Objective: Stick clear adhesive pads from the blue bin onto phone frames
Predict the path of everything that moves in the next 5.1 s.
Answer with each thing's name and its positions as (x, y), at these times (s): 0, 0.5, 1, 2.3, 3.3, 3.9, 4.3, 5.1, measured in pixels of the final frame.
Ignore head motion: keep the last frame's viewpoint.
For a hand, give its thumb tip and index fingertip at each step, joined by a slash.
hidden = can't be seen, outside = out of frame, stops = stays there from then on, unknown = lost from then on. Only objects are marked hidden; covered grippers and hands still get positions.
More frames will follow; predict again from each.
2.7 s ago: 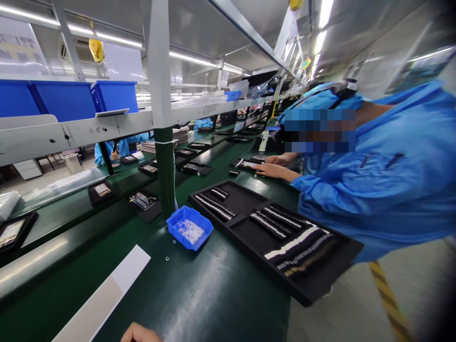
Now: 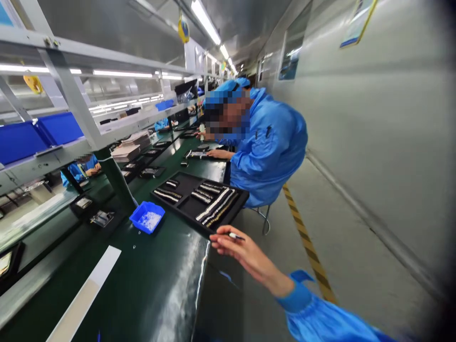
black tweezers with white pad: (232, 236) (196, 234) (137, 252) (158, 232) (144, 246) (147, 251) (148, 255) (116, 317)
black tray with phone frame: (104, 219) (104, 219) (104, 219) (115, 282) outside stops
right hand: (217, 241)/(218, 237) (189, 229)/(185, 234) (125, 253)/(125, 264) (150, 225)/(149, 222) (135, 249)/(137, 240) unknown

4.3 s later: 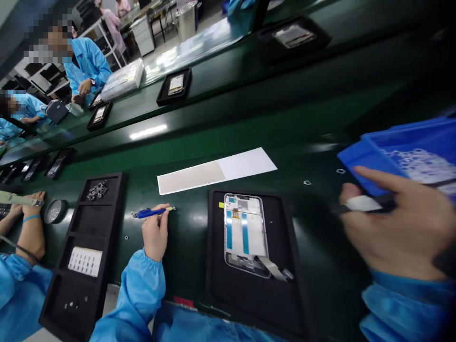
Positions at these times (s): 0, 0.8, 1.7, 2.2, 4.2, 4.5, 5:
black tweezers with white pad: (360, 205) (239, 214) (235, 225) (232, 226) hidden (247, 216) (236, 217)
blue pen tool with cream tip: (152, 212) (166, 203) (174, 215) (171, 216) (159, 208) (181, 209) (190, 209)
left hand: (165, 211)/(168, 208) (182, 205)/(177, 204) (193, 217)/(188, 216) (190, 215)/(183, 216) (176, 208)/(168, 207) (204, 210)/(199, 209) (210, 213)/(207, 209)
right hand: (330, 187)/(340, 170) (234, 209)/(221, 202) (213, 220)/(216, 210) (211, 222)/(213, 212) unknown

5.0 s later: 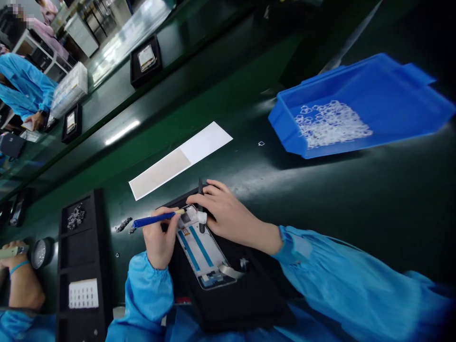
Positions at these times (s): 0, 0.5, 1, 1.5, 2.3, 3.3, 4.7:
black tweezers with white pad: (202, 211) (207, 211) (207, 211) (207, 211) (206, 211) (228, 204) (227, 149)
blue pen tool with cream tip: (158, 219) (167, 218) (166, 218) (174, 218) (168, 222) (196, 235) (205, 183)
left hand: (178, 214)/(175, 211) (185, 215)/(182, 211) (185, 214)/(183, 210) (189, 213)/(185, 210) (187, 215)/(185, 213) (177, 228)/(183, 217) (185, 185)/(196, 171)
right hand: (206, 208)/(186, 206) (208, 209)/(191, 209) (209, 209)/(192, 208) (211, 209)/(192, 207) (211, 209)/(193, 208) (211, 196)/(197, 193) (209, 150)/(216, 154)

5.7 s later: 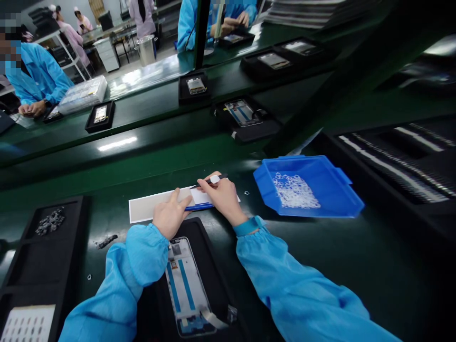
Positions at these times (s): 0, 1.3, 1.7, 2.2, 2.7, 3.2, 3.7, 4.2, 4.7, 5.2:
black tweezers with white pad: (213, 181) (207, 234) (207, 234) (206, 234) (205, 238) (205, 238) (220, 233) (246, 236) (197, 241) (199, 229)
blue pen tool with cream tip: (197, 207) (174, 224) (174, 225) (179, 226) (181, 227) (180, 226) (162, 313) (118, 291) (103, 163) (201, 144)
black tray with phone frame: (188, 289) (188, 289) (188, 289) (188, 289) (188, 289) (188, 289) (187, 269) (162, 257) (119, 150) (104, 157)
black tray with phone frame: (247, 119) (247, 119) (247, 119) (247, 119) (247, 119) (247, 119) (247, 119) (247, 119) (247, 119) (211, 124)
left hand: (188, 210)/(190, 197) (174, 236)/(176, 241) (173, 236)/(175, 241) (175, 237)/(176, 239) (176, 237)/(175, 238) (176, 238)/(176, 239) (157, 313)/(157, 291) (124, 277)/(124, 249) (121, 166)/(119, 165) (201, 153)/(195, 146)
right hand: (197, 180)/(204, 183) (189, 232)/(194, 240) (189, 232)/(194, 240) (190, 232)/(195, 241) (189, 235)/(195, 244) (189, 235)/(195, 243) (200, 229)/(203, 226) (227, 227)/(218, 218) (186, 238)/(177, 231) (190, 225)/(181, 220)

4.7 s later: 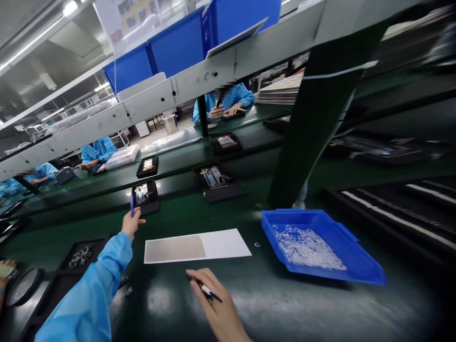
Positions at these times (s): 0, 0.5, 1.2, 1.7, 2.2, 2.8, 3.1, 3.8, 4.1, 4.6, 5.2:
black tweezers with white pad: (204, 289) (207, 276) (281, 260) (209, 280) (204, 296) (205, 295) (197, 311) (205, 300) (200, 307) (207, 297) (209, 299)
blue pen tool with cream tip: (132, 205) (212, 195) outside outside outside (98, 317) (132, 294) (143, 297) (142, 309) (149, 285) (154, 289)
black tray with phone frame: (145, 197) (133, 201) stops
black tray with phone frame: (218, 181) (215, 181) (200, 292) outside outside outside stops
left hand: (145, 209)/(143, 208) (213, 204)/(207, 197) outside outside (129, 340)/(138, 331) (109, 315)/(110, 316) (149, 302)/(151, 314) (141, 282)/(160, 298) (151, 294)/(168, 315) (161, 281)/(164, 283) (169, 285)/(169, 287)
right hand: (194, 282)/(186, 274) (198, 269)/(190, 263) (261, 240)/(251, 232) (202, 272)/(195, 264) (193, 289)/(189, 281) (192, 287)/(190, 281) (180, 306)/(176, 289) (186, 299)/(186, 279) (185, 307)/(181, 285) (187, 295)/(190, 274) (188, 296)/(191, 276)

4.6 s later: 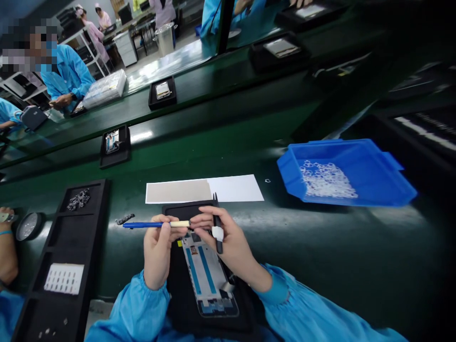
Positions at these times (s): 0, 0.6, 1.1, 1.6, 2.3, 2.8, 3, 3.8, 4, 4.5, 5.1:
black tweezers with white pad: (217, 229) (219, 229) (220, 227) (222, 227) (224, 227) (382, 172) (366, 182) (221, 230) stops
blue pen tool with cream tip: (155, 224) (161, 227) (160, 234) (164, 242) (163, 223) (156, 227) (154, 227) (177, 228) (179, 227) (180, 226) (181, 222)
left hand: (170, 221)/(170, 221) (177, 222)/(175, 223) (179, 226)/(178, 228) (184, 231)/(184, 233) (179, 221)/(175, 222) (171, 226)/(164, 223) (171, 226)/(164, 222) (193, 228)/(191, 226) (196, 228)/(193, 225) (197, 227)/(195, 224) (197, 225)/(195, 222)
right hand: (196, 229)/(198, 211) (196, 229)/(199, 212) (197, 226)/(201, 210) (202, 224)/(205, 212) (203, 226)/(207, 216) (357, 168)/(377, 152) (328, 174)/(342, 164) (218, 228)/(205, 222) (223, 230)/(205, 223) (225, 231)/(206, 223) (217, 229)/(204, 222)

